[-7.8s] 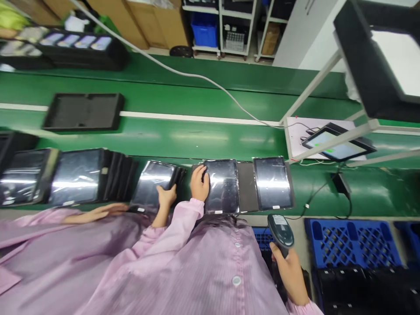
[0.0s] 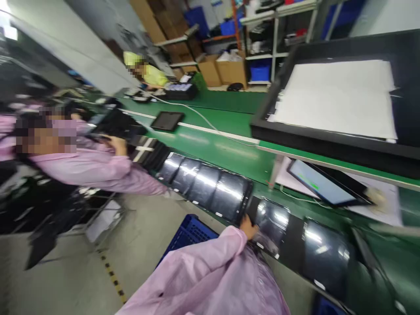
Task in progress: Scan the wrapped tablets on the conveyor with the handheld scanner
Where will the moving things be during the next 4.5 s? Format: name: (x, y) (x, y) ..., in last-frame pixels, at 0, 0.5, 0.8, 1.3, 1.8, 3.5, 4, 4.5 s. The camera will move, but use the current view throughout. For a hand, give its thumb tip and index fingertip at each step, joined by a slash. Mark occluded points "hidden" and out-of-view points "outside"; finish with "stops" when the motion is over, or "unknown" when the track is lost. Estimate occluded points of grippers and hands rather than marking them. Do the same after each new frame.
handheld barcode scanner: hidden hidden hidden (215, 229) (208, 227) (177, 216) stops
black foam tray with wrapped tablets: (295, 242) (288, 235) stops
left hand: (257, 226)/(247, 215) (217, 244)/(223, 240) (208, 221)/(214, 226) (179, 175)/(181, 170) (173, 179)/(176, 176) (174, 179)/(179, 178) stops

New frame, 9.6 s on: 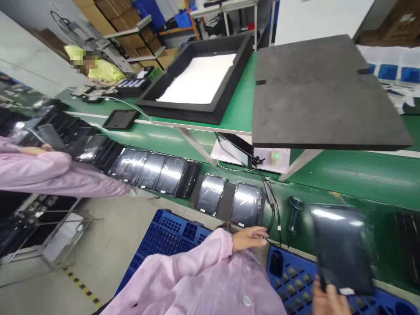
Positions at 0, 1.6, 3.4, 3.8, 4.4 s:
left hand: (266, 243)/(268, 233) (199, 193)/(195, 188) (231, 215)/(230, 195) (232, 215)/(230, 198) (239, 197)/(245, 186)

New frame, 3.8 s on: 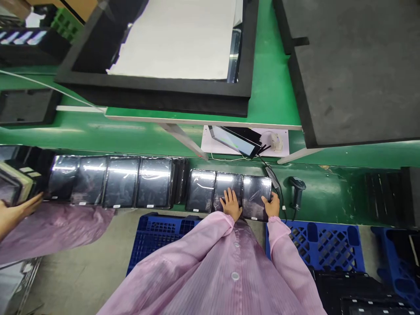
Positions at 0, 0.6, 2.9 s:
tray of three wrapped tablets: (121, 182) (121, 182) (136, 192)
left hand: (240, 207)/(234, 190) (243, 187)/(247, 176) (83, 202)/(84, 200)

